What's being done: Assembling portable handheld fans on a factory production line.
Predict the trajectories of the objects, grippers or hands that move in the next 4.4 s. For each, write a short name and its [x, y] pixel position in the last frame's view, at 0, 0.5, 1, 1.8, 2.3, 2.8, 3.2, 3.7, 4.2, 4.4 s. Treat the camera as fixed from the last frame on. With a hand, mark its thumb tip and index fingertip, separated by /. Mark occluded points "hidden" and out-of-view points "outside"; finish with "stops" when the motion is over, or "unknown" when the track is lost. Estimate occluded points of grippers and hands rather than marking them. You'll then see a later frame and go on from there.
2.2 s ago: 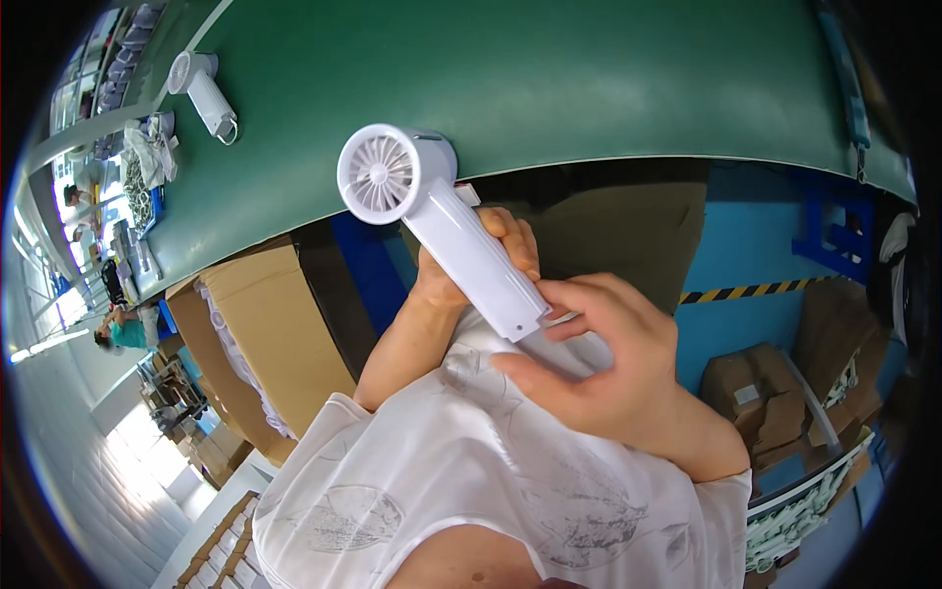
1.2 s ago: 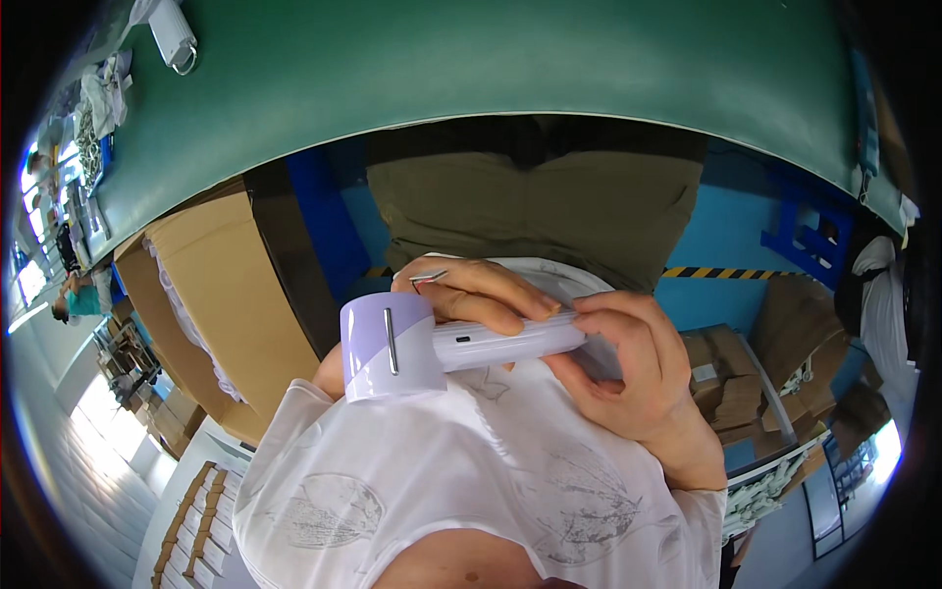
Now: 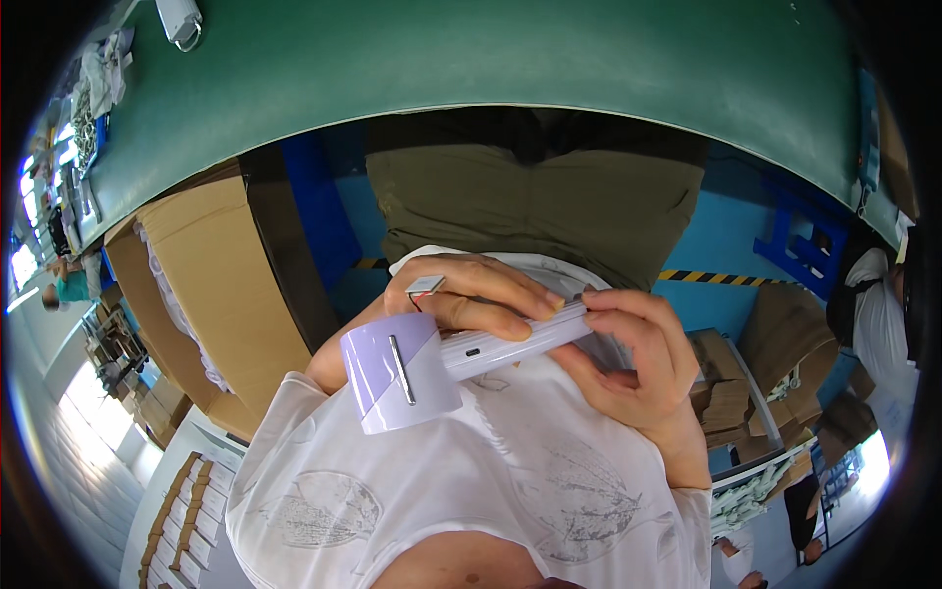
white fan front cover with grille: [455, 370] [467, 365] [480, 351] [503, 328] [497, 339] [502, 345] [503, 334] [539, 254] [535, 231] [513, 237]
purple fan head with motor and blades: [387, 345] [401, 336] [414, 325] [436, 282] [422, 308] [434, 319] [433, 298] [474, 238] [475, 229] [452, 236]
fan handle shell with ring and circuit board: [497, 339] [507, 326] [512, 319] [531, 298] [521, 307] [523, 314] [524, 302] hidden hidden hidden
left hand: [503, 365]/[525, 338] [501, 334]/[537, 325] [512, 343]/[543, 311] [460, 328]/[457, 214] [475, 365]/[485, 287] [483, 370]/[489, 299] [482, 361]/[489, 275] [511, 313]/[516, 191] [507, 302]/[507, 167] [499, 285]/[479, 163]
right hand: [564, 340]/[598, 317] [567, 338]/[591, 314] [555, 336]/[572, 309] [564, 332]/[579, 302] [556, 335]/[566, 303] [535, 338]/[555, 308] [534, 327]/[555, 297] [509, 310]/[529, 178] [510, 278]/[527, 171] [482, 293]/[500, 180]

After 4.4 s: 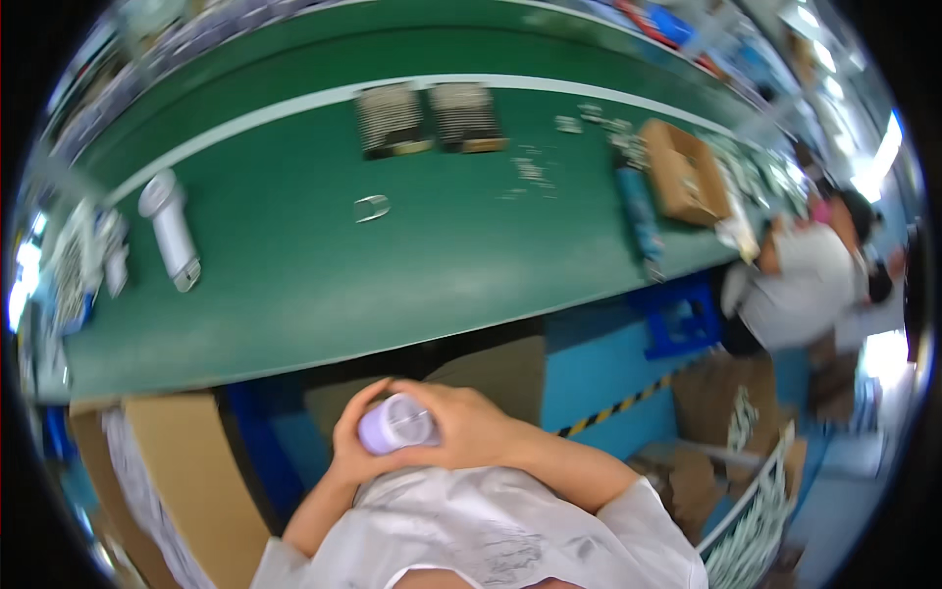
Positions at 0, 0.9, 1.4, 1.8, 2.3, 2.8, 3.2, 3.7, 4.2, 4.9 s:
white fan front cover with grille: [415, 423] [444, 457] [458, 448] [458, 437] [454, 428] [446, 416] [435, 413] [437, 410] [441, 408] [286, 194]
purple fan head with motor and blades: [377, 430] [407, 462] [416, 455] [420, 446] [418, 435] [411, 425] [407, 421] [410, 421] [407, 419] [357, 415]
fan handle shell with ring and circuit board: hidden hidden hidden hidden hidden hidden [456, 441] [458, 440] [453, 433] [401, 424]
blue cylindrical battery: hidden hidden hidden hidden hidden hidden [466, 447] [468, 445] [469, 442] [432, 438]
left hand: [416, 457]/[384, 383] [443, 487]/[420, 422] [449, 483]/[429, 415] [451, 472]/[431, 406] [446, 463]/[428, 398] [448, 448]/[423, 391] [443, 439]/[415, 378] [442, 440]/[422, 392] [440, 440]/[418, 391] [388, 441]/[364, 388]
right hand: [404, 458]/[397, 389] [434, 488]/[428, 429] [437, 482]/[428, 417] [444, 471]/[436, 408] [444, 451]/[440, 392] [432, 445]/[432, 387] [424, 435]/[423, 382] [425, 432]/[426, 377] [429, 434]/[429, 372] [235, 208]/[280, 169]

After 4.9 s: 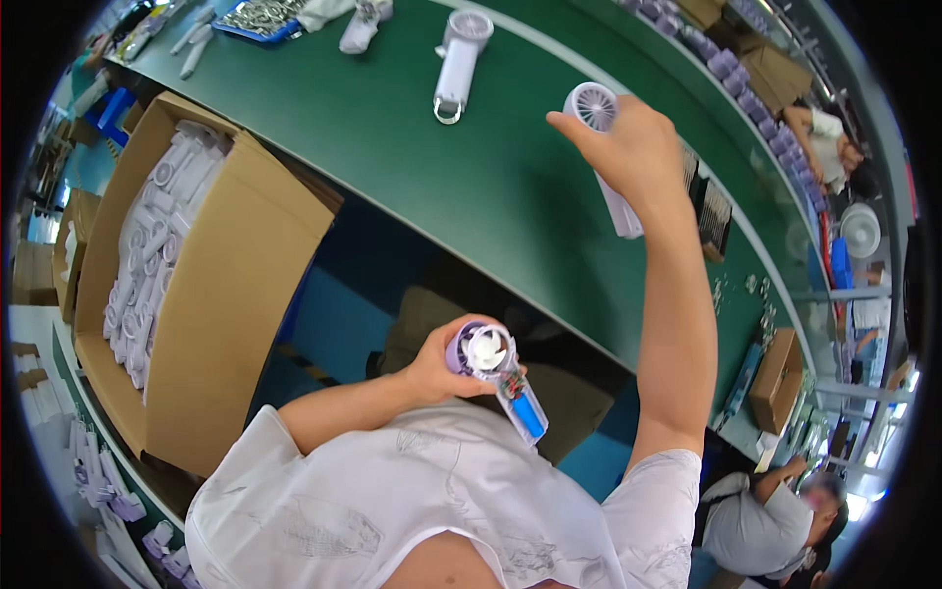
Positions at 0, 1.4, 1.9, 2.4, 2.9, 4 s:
white fan front cover with grille: [606, 155] [585, 110] stops
fan handle shell with ring and circuit board: [511, 386] [504, 376] [508, 402] [500, 409] [480, 401] [493, 404]
blue cylindrical battery: [527, 415] [523, 406] [516, 433] [509, 439] [491, 431] hidden
left hand: [490, 391]/[502, 333] [483, 380]/[492, 315] [492, 398]/[514, 343] [482, 404]/[508, 351] [473, 396]/[488, 341] [481, 407]/[498, 351]
right hand: [560, 117]/[605, 129] [557, 353]/[557, 347] [534, 411]/[535, 403] [523, 419]/[529, 415] [520, 421]/[519, 415] [515, 417]/[521, 416]

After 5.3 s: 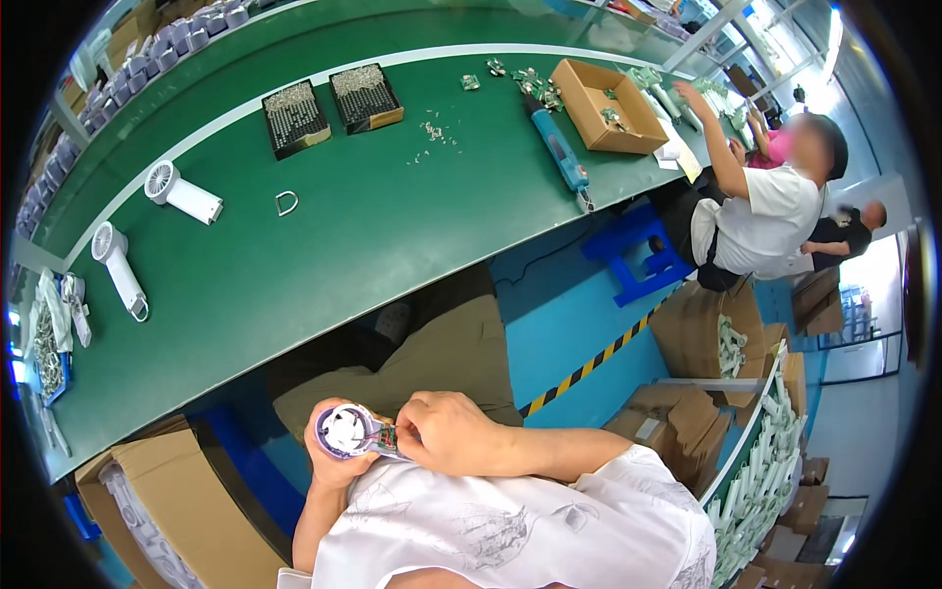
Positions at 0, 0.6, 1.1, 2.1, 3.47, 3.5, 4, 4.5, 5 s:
purple fan head with motor and blades: [343, 430] [344, 433] [344, 433] [328, 416] [262, 404] [262, 403] [269, 406] [285, 408] [310, 407]
fan handle shell with ring and circuit board: [384, 439] [384, 441] [385, 442] [375, 422] [305, 401] [306, 401] [318, 400] [327, 402] [352, 413]
blue cylindrical battery: hidden hidden hidden [459, 346] [323, 172] stops
left hand: [377, 456]/[345, 403] [378, 460]/[346, 405] [379, 460]/[347, 406] [361, 438]/[332, 389] [295, 422]/[261, 370] [297, 421]/[261, 370] [307, 423]/[265, 373] [327, 423]/[279, 373] [350, 429]/[307, 365]
right hand: [404, 436]/[411, 430] [405, 435]/[411, 428] [405, 438]/[412, 431] [450, 309]/[448, 313] [338, 432]/[308, 378] [339, 434]/[309, 379] [341, 407]/[325, 394] [343, 407]/[341, 398] [362, 417]/[365, 410]

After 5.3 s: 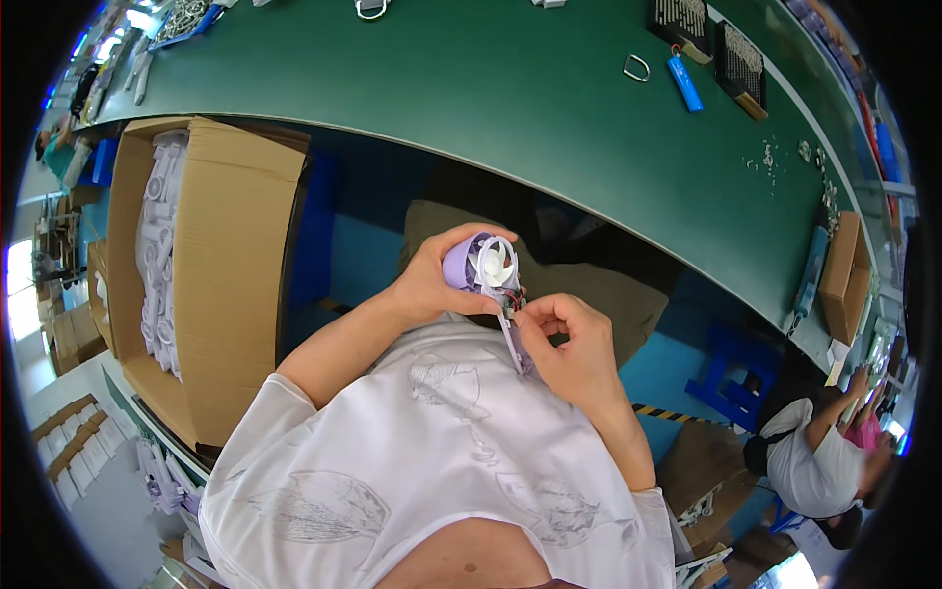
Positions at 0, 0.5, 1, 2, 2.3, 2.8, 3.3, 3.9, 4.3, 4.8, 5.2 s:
purple fan head with motor and blades: [477, 262] [470, 260] [469, 262] [477, 260] [481, 264] [482, 264] [471, 258] [451, 235] [435, 222] [413, 208] [383, 148]
fan handle shell with ring and circuit board: [511, 306] [507, 306] [503, 308] [510, 304] [513, 302] [514, 307] [509, 305] [515, 300] [525, 298] [526, 281] [559, 247]
left hand: [495, 314]/[514, 239] [486, 310]/[509, 233] [486, 310]/[505, 238] [492, 307]/[510, 242] [494, 308]/[515, 246] [494, 312]/[515, 244] [477, 304]/[502, 233] [440, 277]/[481, 194] [412, 240]/[464, 180] [390, 218]/[436, 156] [360, 144]/[394, 93]
right hand: [523, 320]/[528, 315] [519, 316]/[522, 311] [516, 318]/[519, 314] [512, 315]/[523, 309] [518, 314]/[523, 306] [529, 311]/[526, 308] [504, 343]/[531, 304] [512, 336]/[545, 297] [521, 335]/[550, 294] [521, 316]/[550, 281] [537, 277]/[579, 248]

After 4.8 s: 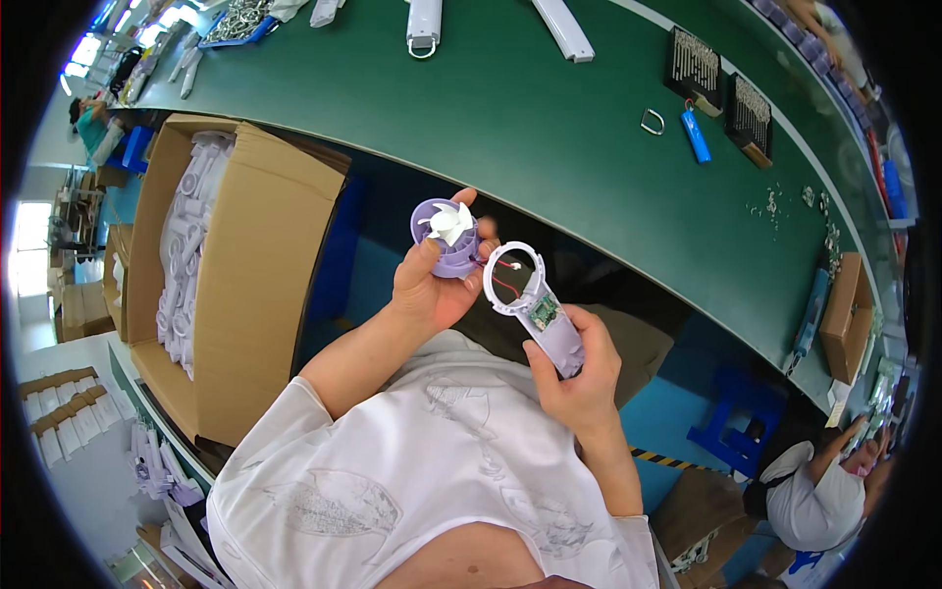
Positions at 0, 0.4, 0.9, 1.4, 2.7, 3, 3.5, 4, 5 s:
purple fan head with motor and blades: [446, 236] [425, 179] [498, 39] [523, 42] [518, 34] stops
fan handle shell with ring and circuit board: [542, 312] [573, 282] [649, 226] [679, 208] [595, 148] [598, 164] [611, 149] [604, 154] [628, 158]
teal electric screwdriver: [811, 312] [811, 312] [811, 312] [811, 312] [811, 312] [804, 323] [884, 330] [839, 120] [828, 209]
left hand: [424, 243]/[468, 192] [406, 172]/[437, 129] [542, 69]/[505, 23] [543, 73]/[521, 12] [584, 110]/[618, 110] [601, 132]/[626, 134] [621, 137]/[629, 121] [620, 150]/[623, 123] [624, 121]/[644, 129]
right hand: [534, 344]/[563, 312] [551, 309]/[591, 284] [623, 259]/[674, 243] [654, 244]/[704, 228] [828, 318]/[841, 291] [811, 313]/[810, 282] [874, 291]/[901, 272] [842, 108]/[800, 66] [814, 177]/[801, 141]

